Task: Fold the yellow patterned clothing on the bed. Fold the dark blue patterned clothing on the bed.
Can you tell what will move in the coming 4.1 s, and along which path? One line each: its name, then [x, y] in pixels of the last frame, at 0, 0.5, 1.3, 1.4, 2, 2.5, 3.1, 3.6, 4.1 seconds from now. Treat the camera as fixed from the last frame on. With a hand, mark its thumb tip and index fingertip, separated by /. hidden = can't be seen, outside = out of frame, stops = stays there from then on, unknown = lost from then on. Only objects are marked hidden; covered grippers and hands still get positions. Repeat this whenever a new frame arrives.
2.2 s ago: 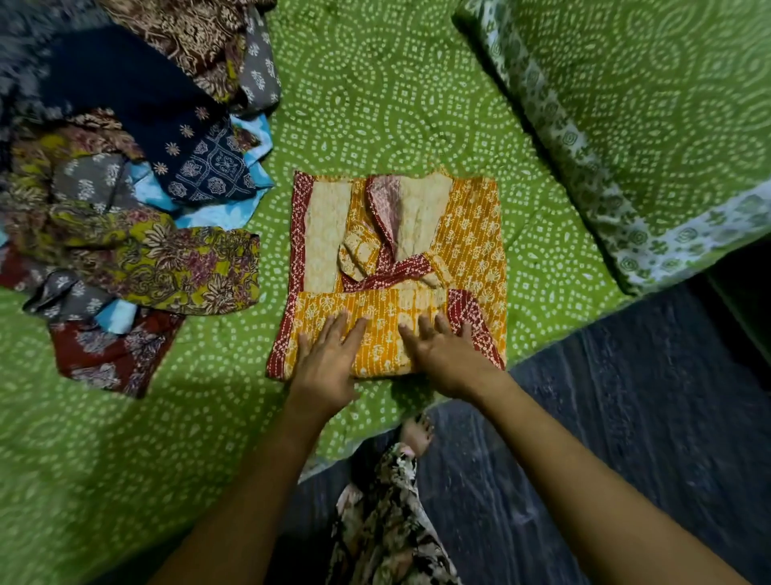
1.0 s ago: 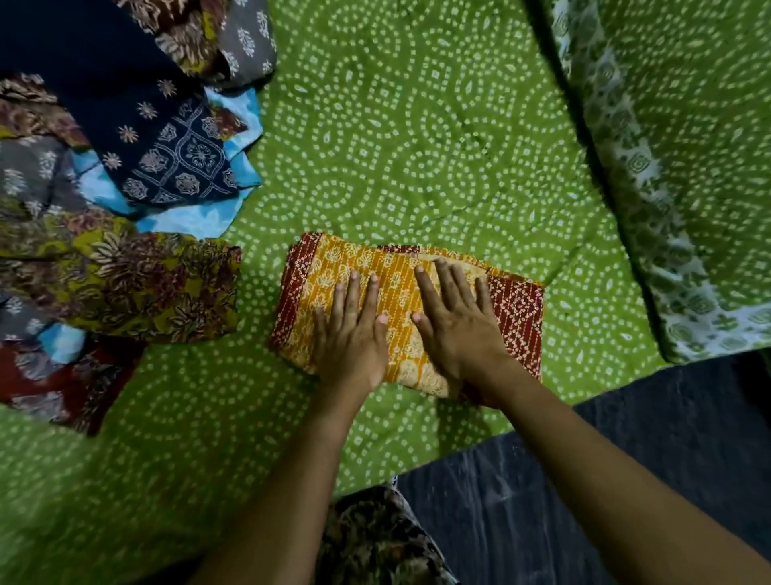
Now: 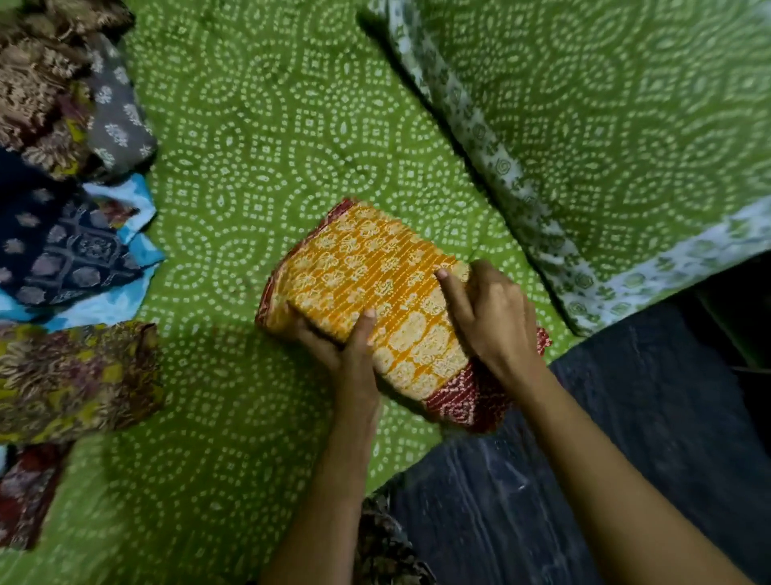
yellow patterned garment with red border: [398, 311] [449, 271] [384, 260] stops
dark blue patterned garment: [54, 235] [54, 235] [54, 235] [54, 235] [54, 235] outside outside outside outside
left hand: [376, 313]/[308, 300] [402, 304]/[383, 293] outside outside outside outside outside outside outside
right hand: [446, 269]/[467, 288] [471, 310]/[472, 273] outside/[7, 303] outside outside outside outside outside outside

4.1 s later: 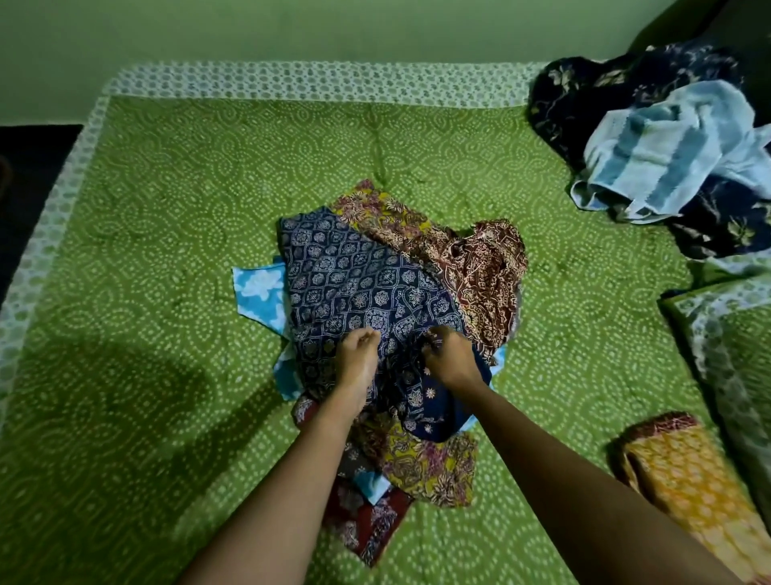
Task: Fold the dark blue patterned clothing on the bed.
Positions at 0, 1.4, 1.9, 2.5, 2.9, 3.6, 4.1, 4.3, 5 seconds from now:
dark blue patterned garment: [371, 314] [402, 326] [467, 380] [477, 385] [539, 361] [507, 254] [447, 270] [492, 330] [488, 379]
left hand: [376, 333]/[374, 328] [347, 322]/[276, 262] [682, 556]/[563, 409] unknown
right hand: [425, 352]/[430, 329] [492, 276]/[483, 245] unknown

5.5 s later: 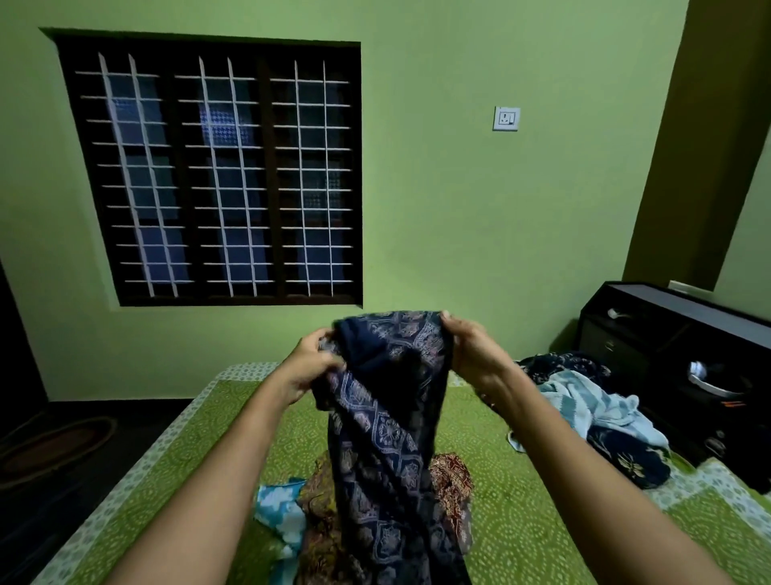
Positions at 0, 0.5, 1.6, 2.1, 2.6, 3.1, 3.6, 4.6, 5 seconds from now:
dark blue patterned garment: [388, 440] [394, 470] [404, 501] [407, 450] [391, 469] [380, 462] [439, 467] [459, 493] [515, 508]
left hand: [337, 370]/[345, 337] [306, 381]/[315, 374] [320, 392]/[318, 385] [298, 300]/[309, 305] [413, 322]/[424, 340] [349, 298]/[365, 313] [420, 327]/[418, 333] [459, 375]/[454, 370] [455, 387]/[464, 381]
right hand: [436, 315]/[424, 323] [450, 385]/[450, 352] [497, 360]/[497, 372] [478, 329]/[472, 326] [406, 330]/[410, 320] [417, 417]/[453, 409] [447, 351]/[469, 349] [568, 381]/[606, 391] [598, 394]/[601, 371]

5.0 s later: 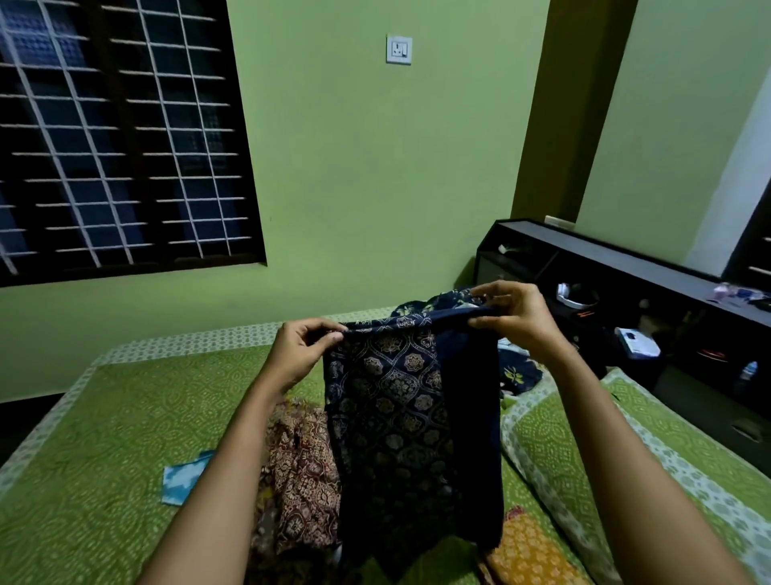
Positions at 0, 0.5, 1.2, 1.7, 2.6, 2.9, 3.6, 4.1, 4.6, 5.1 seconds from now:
dark blue patterned garment: [413, 434] [441, 457] [450, 424] [420, 584] outside outside outside outside outside outside
left hand: [339, 337]/[346, 329] [385, 337]/[381, 339] [395, 394]/[393, 393] outside outside outside [354, 584]/outside [373, 571]/[369, 567] [355, 560]/[355, 567] [370, 558]/[368, 565]
right hand: [467, 324]/[470, 302] [505, 330]/[504, 332] [521, 413]/[514, 409] outside outside outside [390, 578]/outside [385, 578]/outside [391, 583]/outside [389, 575]/[374, 583]

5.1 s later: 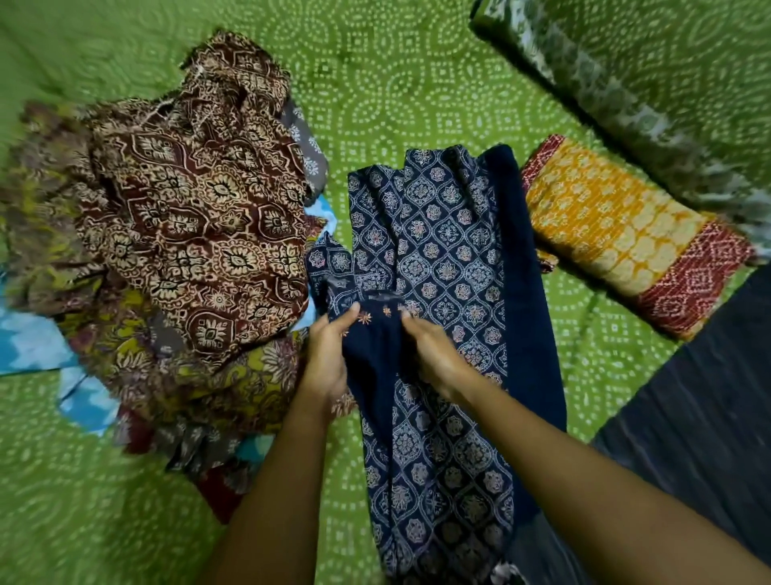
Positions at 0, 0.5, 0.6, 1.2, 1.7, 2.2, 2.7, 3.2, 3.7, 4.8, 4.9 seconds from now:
dark blue patterned garment: [446, 356] [446, 365] [444, 366] [435, 365] [453, 364] [454, 357] [452, 359] [444, 367] [449, 356] [466, 344] [466, 342]
left hand: [365, 308]/[363, 310] [328, 303]/[310, 287] [356, 310]/[338, 287] [441, 383]/[436, 347] [343, 343]/[324, 334] [338, 303]/[336, 308] [389, 319]/[372, 282] [449, 373]/[446, 338] [415, 333]/[408, 317] [436, 283]/[419, 283] [427, 282]/[413, 276]
right hand: [402, 313]/[382, 327] [383, 301]/[400, 294] [446, 301]/[462, 291] [474, 381]/[467, 344] [411, 355]/[411, 337] [410, 365]/[402, 342] [450, 340]/[444, 331] [479, 372]/[474, 341] [460, 352]/[457, 348] [421, 222]/[415, 213] [420, 211]/[411, 202]

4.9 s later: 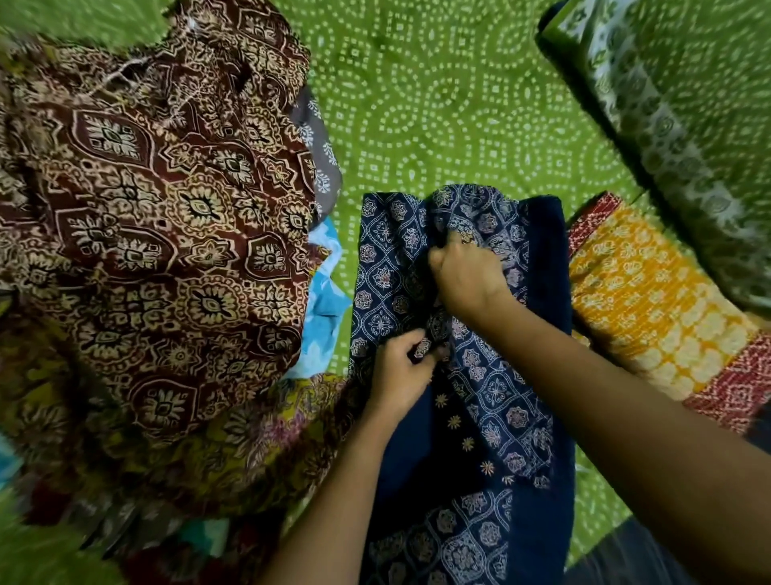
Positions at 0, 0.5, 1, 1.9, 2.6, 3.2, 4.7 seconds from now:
dark blue patterned garment: [464, 404] [462, 407] [464, 401] [465, 377] [460, 393] [457, 484] [470, 552]
left hand: [440, 347]/[422, 331] [421, 332]/[407, 317] [395, 344]/[375, 319] [414, 286]/[406, 250] [420, 302]/[404, 258] [435, 512]/[421, 466] outside
right hand: [446, 262]/[436, 246] [397, 290]/[382, 271] [382, 282]/[359, 244] [429, 269]/[422, 239] [458, 306]/[462, 264] [460, 506]/[478, 454] outside

